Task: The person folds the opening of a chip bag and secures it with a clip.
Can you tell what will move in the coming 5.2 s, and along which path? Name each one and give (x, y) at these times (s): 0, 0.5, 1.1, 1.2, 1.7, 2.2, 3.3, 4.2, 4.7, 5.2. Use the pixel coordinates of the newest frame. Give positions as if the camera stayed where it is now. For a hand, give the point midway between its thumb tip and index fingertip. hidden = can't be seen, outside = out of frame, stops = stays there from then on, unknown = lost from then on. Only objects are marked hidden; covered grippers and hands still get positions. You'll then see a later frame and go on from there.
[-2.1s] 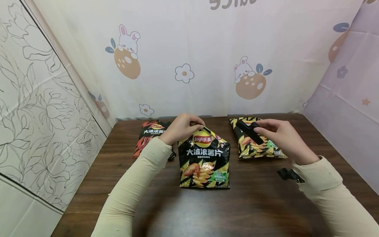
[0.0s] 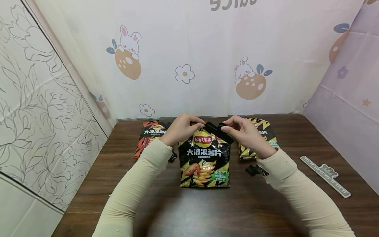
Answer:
black and yellow chip bag: (204, 158) (205, 156) (206, 155) (206, 155) (206, 154) (206, 153) (206, 147) stops
black bag clip: (220, 132) (217, 133) (217, 133) (217, 133) (217, 132) (218, 131) (218, 126) (218, 126) (217, 126) (217, 123)
left hand: (210, 125) (211, 124) (209, 122) (208, 120) (194, 116) (193, 128) (199, 144) (197, 144) stops
right hand: (228, 128) (226, 129) (225, 128) (226, 127) (227, 127) (227, 126) (228, 120) (230, 124) (226, 142) (223, 143)

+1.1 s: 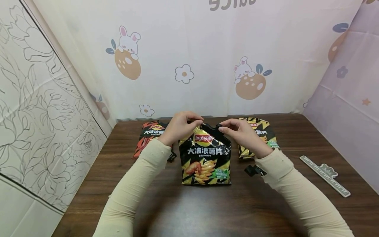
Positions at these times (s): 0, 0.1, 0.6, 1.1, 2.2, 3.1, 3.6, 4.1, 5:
black and yellow chip bag: (205, 155) (206, 155) (206, 154) (206, 153) (205, 147) (205, 147) (205, 147) (205, 144) (205, 140)
black bag clip: (217, 133) (217, 133) (217, 132) (217, 131) (217, 126) (217, 126) (217, 126) (217, 123) (214, 119)
left hand: (209, 122) (207, 120) (194, 116) (193, 128) (198, 145) (197, 144) (197, 144) (197, 141) (194, 139)
right hand: (225, 128) (225, 127) (226, 127) (226, 126) (227, 120) (229, 124) (226, 142) (223, 143) (221, 135)

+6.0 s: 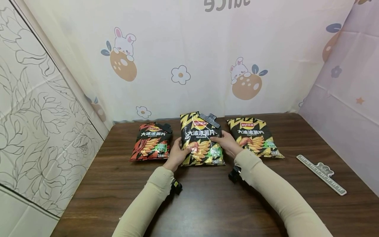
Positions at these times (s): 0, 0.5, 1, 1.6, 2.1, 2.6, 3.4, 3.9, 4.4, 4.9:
left hand: (191, 143) (190, 141) (191, 141) (191, 140) (193, 136) (208, 138) (232, 145) (241, 145) (242, 145) (244, 146)
right hand: (218, 135) (221, 133) (219, 135) (221, 136) (223, 134) (228, 128) (263, 126) (277, 129) (276, 130) (276, 132)

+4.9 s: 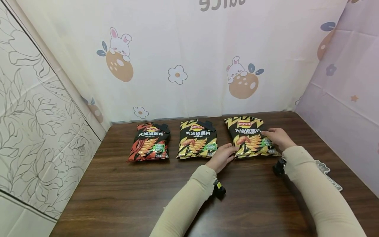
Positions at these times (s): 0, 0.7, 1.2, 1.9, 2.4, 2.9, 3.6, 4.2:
black and yellow chip bag: (250, 137) (250, 138) (250, 138) (251, 140) (247, 142) (240, 145) (227, 145) (219, 146)
left hand: (242, 145) (240, 146) (241, 149) (242, 152) (239, 154) (234, 154) (222, 149) (210, 148)

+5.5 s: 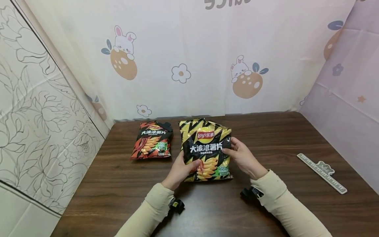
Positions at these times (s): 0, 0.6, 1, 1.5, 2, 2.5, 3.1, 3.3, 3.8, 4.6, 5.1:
left hand: (201, 153) (200, 155) (199, 155) (200, 156) (200, 156) (190, 146) (185, 128) (193, 122) (210, 118) (215, 125) (215, 123)
right hand: (228, 145) (228, 143) (233, 134) (232, 130) (232, 129) (231, 130) (229, 132) stops

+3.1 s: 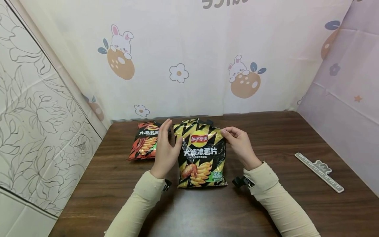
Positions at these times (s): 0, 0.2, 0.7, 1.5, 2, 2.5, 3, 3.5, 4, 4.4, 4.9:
left hand: (183, 128) (191, 122) (208, 118) (213, 125) (213, 123) (211, 122) (210, 122) (208, 122) (207, 123) (206, 123) (209, 124)

